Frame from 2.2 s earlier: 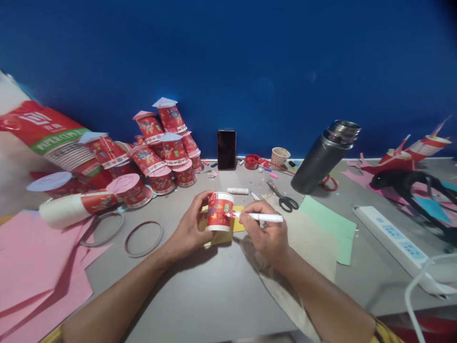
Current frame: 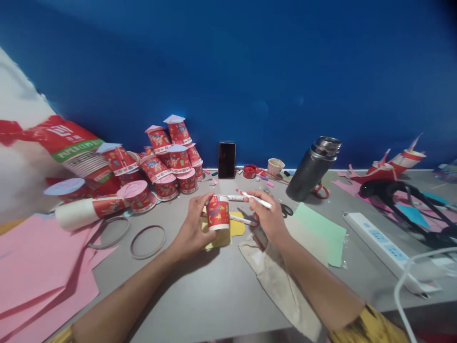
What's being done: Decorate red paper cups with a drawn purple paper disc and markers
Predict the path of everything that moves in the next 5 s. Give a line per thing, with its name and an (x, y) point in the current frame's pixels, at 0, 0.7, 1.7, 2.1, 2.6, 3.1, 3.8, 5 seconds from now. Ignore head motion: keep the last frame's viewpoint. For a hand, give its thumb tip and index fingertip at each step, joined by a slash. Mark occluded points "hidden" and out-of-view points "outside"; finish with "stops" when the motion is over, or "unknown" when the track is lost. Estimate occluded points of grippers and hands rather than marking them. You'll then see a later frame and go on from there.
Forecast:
white marker with red tip: (256, 199) (247, 203) (264, 197) (259, 217) (251, 223) (254, 223) (259, 218) (262, 217)
left hand: (213, 230)/(216, 194) (222, 235)/(218, 194) (220, 232)/(216, 195) (222, 231)/(215, 194) (218, 235)/(219, 197) (219, 236)/(220, 198) (225, 234)/(219, 198) (226, 235)/(219, 198)
right hand: (248, 197)/(245, 194) (238, 207)/(238, 202) (264, 192)/(257, 195) (247, 216)/(245, 220) (240, 221)/(238, 227) (241, 221)/(240, 228) (247, 215)/(248, 224) (250, 215)/(249, 222)

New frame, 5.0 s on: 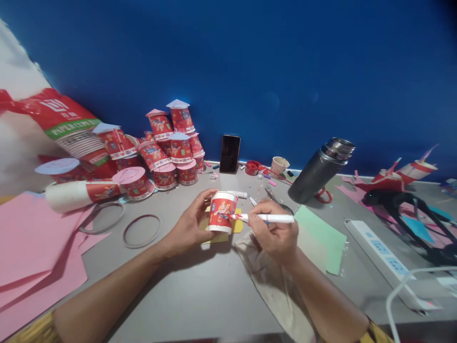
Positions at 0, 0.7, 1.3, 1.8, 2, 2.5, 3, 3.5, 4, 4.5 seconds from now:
white marker with red tip: (264, 218) (256, 221) (253, 226) (259, 223) (259, 222) (259, 222) (262, 220) (261, 221) (253, 228) (251, 230)
right hand: (251, 214)/(250, 222) (246, 219)/(246, 228) (240, 223)/(239, 232) (246, 221)/(245, 229) (246, 221)/(246, 230) (246, 220)/(247, 229) (249, 218)/(251, 227) (248, 221)/(248, 229) (239, 225)/(240, 235) (239, 226)/(240, 237)

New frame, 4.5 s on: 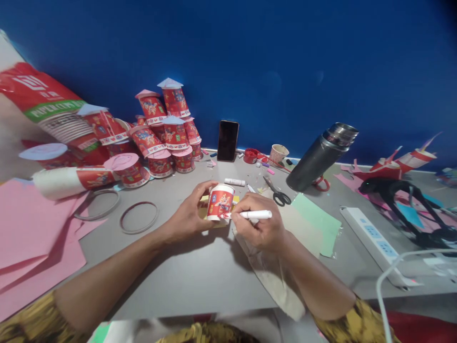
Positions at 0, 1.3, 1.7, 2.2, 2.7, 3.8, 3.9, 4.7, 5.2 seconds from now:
red printed paper cup: (221, 203) (218, 196) (212, 195) (207, 194) (222, 187) (211, 192) (212, 191) (205, 186) (209, 182)
white marker with red tip: (248, 215) (270, 192) (265, 183) (248, 195) (251, 198) (260, 196) (257, 194) (242, 203) (247, 197)
left hand: (225, 222)/(221, 187) (220, 214)/(215, 178) (201, 212)/(215, 180) (192, 181)/(214, 187) unknown
right hand: (236, 212)/(236, 222) (258, 190)/(255, 190) (256, 180)/(251, 177) (237, 194)/(234, 190) (242, 191)/(240, 195) (250, 189)/(241, 192) (248, 190)/(240, 192) (238, 197)/(240, 204) (239, 192)/(243, 200)

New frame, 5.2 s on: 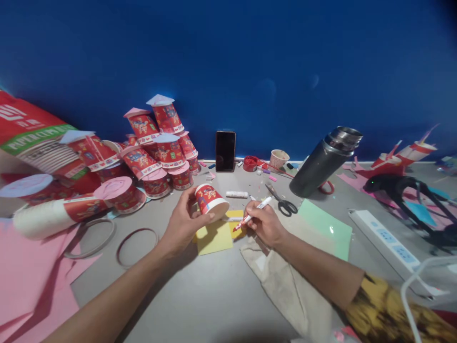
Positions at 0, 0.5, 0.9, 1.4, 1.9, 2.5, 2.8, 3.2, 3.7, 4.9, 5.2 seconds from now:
red printed paper cup: (211, 202) (205, 205) (214, 214) (206, 207) (207, 208) (212, 211) stops
white marker with red tip: (252, 214) (254, 205) (253, 209) (250, 211) (250, 205) (255, 204) (254, 209) (252, 211) (251, 209) (256, 203) (250, 222)
left hand: (213, 212)/(201, 189) (211, 215)/(197, 192) (213, 233)/(208, 198) (211, 219)/(197, 192) (210, 220)/(198, 193) (210, 228)/(204, 194) (209, 229)/(209, 196) (208, 228)/(207, 195) stops
right hand: (243, 210)/(248, 217) (251, 196)/(254, 206) (251, 203)/(250, 212) (246, 205)/(246, 213) (249, 199)/(246, 207) (254, 196)/(251, 204) (250, 203)/(252, 212) (248, 206)/(249, 213) (248, 205)/(247, 209) (249, 203)/(244, 203) (235, 227)/(234, 221)

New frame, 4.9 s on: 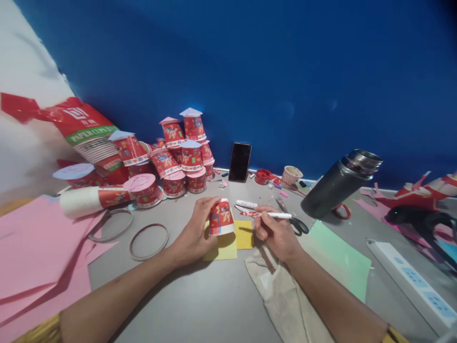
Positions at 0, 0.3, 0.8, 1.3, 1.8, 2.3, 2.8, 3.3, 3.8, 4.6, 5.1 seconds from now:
white marker with red tip: (267, 214) (259, 233) (252, 245) (260, 258) stops
left hand: (214, 233)/(222, 200) (216, 234)/(220, 198) (225, 242)/(226, 202) (221, 237)/(225, 203) (223, 240)/(226, 205) (224, 242)/(228, 206) stops
right hand: (261, 213)/(255, 213) (244, 235)/(244, 229) (240, 240)/(234, 237) (243, 262)/(236, 244) (243, 252)/(240, 252) stops

